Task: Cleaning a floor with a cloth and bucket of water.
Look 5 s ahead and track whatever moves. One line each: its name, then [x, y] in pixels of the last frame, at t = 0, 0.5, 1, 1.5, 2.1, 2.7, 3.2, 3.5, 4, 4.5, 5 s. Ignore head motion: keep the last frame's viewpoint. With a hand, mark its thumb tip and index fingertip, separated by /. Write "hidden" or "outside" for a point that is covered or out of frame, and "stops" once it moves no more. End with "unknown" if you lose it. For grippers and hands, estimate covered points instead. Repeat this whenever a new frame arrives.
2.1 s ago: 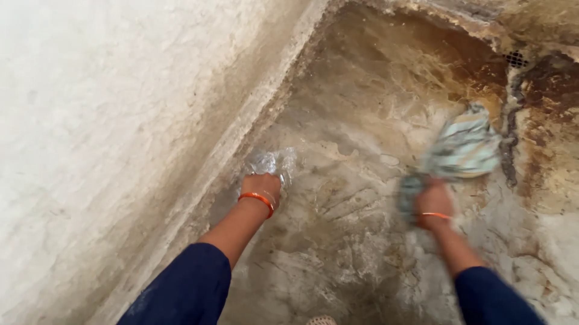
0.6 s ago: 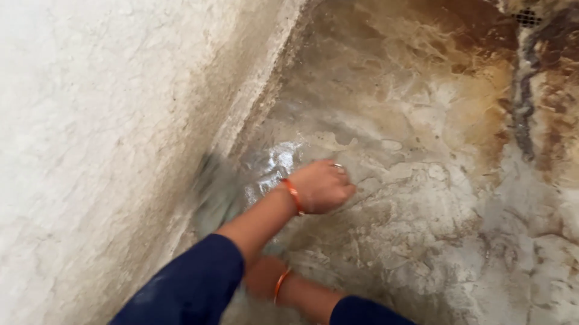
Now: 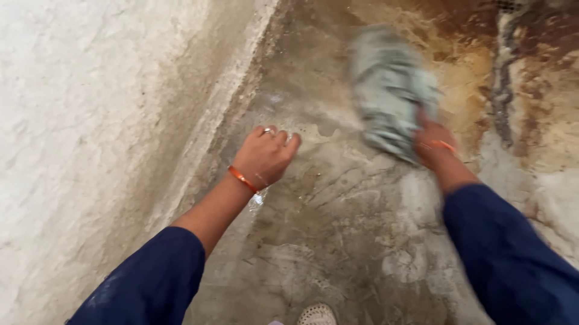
green striped cleaning cloth: [391, 92] [474, 172] [291, 233] outside [321, 268] [564, 313] [358, 253] [561, 201] [447, 163] [465, 152] outside
left hand: [285, 151]/[292, 141] [293, 150]/[297, 143] [320, 150]/[323, 144] [317, 171]/[316, 170] [373, 205]/[370, 205] [416, 224]/[413, 222] [421, 190]/[422, 188] [385, 168]/[386, 167] [410, 173]/[409, 171] [414, 155]/[421, 144] [347, 220]/[377, 197]
right hand: [417, 134]/[420, 110] [414, 219]/[421, 212] [312, 251]/[304, 239] [568, 248]/outside [343, 302]/[339, 290] [504, 304]/[509, 301] [382, 254]/[371, 242] [560, 230]/[578, 221] [423, 204]/[423, 202] [492, 172]/[489, 154] [561, 238]/outside

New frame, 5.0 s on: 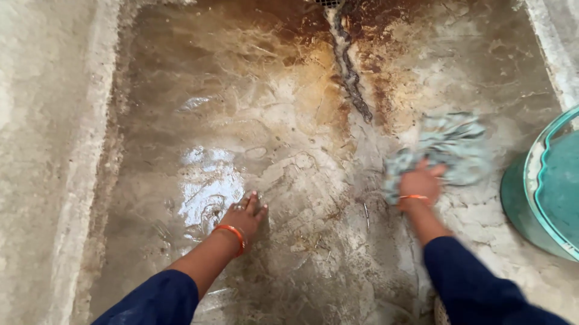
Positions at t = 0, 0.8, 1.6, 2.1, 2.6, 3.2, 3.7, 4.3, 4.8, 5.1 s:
green striped cleaning cloth: [441, 152] [411, 190] [322, 287] [391, 199] [274, 234] [422, 175] [281, 240] [407, 154] [248, 194] [364, 140]
left hand: [244, 241]/[265, 207] [239, 245]/[263, 229] [258, 213]/[268, 196] [251, 223]/[263, 209] [241, 212]/[249, 190] [227, 234]/[238, 217] [227, 225]/[232, 218] [204, 236]/[227, 203] [201, 232]/[215, 218] [224, 194]/[238, 180]
right hand: [413, 176]/[425, 162] [431, 201]/[429, 184] [362, 287]/[352, 285] [385, 204]/[388, 209] [289, 223]/[275, 214] [413, 208]/[422, 193] [305, 262]/[290, 251] [384, 163]/[398, 150] [263, 207]/[250, 198] [383, 149]/[388, 139]

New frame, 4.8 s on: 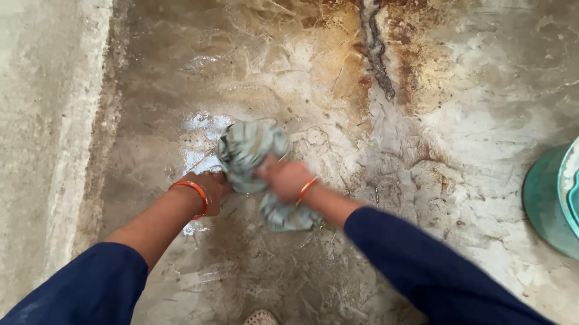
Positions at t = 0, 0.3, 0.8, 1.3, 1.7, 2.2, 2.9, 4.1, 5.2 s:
green striped cleaning cloth: [262, 167] [388, 118] [450, 131] [311, 125] [446, 95] [314, 139] [363, 65] [340, 109] [255, 48]
left hand: [213, 205]/[227, 190] [240, 166]/[254, 151] [268, 167]/[275, 121] [271, 169]/[275, 121] [267, 167]/[272, 119] [256, 145]/[258, 117] [281, 143]/[260, 99] [282, 136]/[259, 99] [301, 43]/[292, 27]
right hand: [278, 182]/[265, 172] [408, 129]/[414, 119] [409, 141]/[430, 123] [327, 118]/[326, 110] [457, 114]/[459, 105] [317, 178]/[311, 160] [378, 77]/[369, 58] [368, 115]/[354, 100] [286, 65]/[277, 46]

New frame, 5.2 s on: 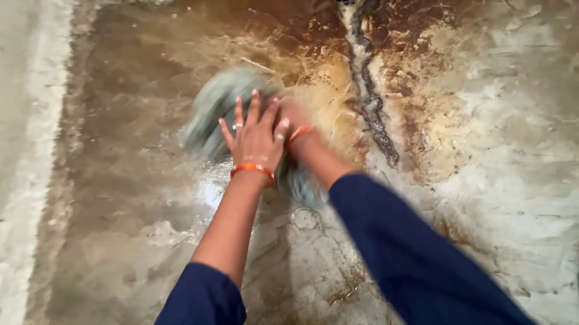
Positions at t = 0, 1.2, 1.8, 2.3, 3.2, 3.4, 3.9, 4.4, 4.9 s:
green striped cleaning cloth: [237, 117] [335, 177] [418, 196] [380, 230] [352, 232] [454, 183] [368, 153] [323, 175] [262, 166]
left hand: [290, 122]/[279, 101] [313, 218]/[300, 190] [286, 221]/[279, 199] [293, 239]/[271, 213] [286, 245]/[267, 213] [287, 244]/[267, 213] [284, 238]/[267, 210] [211, 231]/[186, 211] [205, 234]/[185, 212]
right hand: [274, 135]/[263, 114] [366, 215]/[357, 197] [398, 223]/[403, 209] [420, 242]/[413, 224] [365, 270]/[375, 260] [455, 210]/[481, 200] [336, 185]/[349, 164] [364, 188]/[374, 163] [262, 206]/[258, 175]

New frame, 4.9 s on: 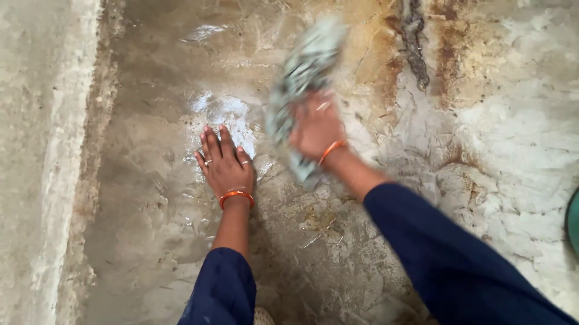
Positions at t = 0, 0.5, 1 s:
green striped cleaning cloth: [300, 90] [347, 111] [238, 136]
left hand: [238, 149]/[221, 125] [208, 181]/[188, 157] [149, 204]/[111, 199]
right hand: [295, 131]/[295, 99] [371, 152]/[377, 121] [242, 198]/[233, 174]

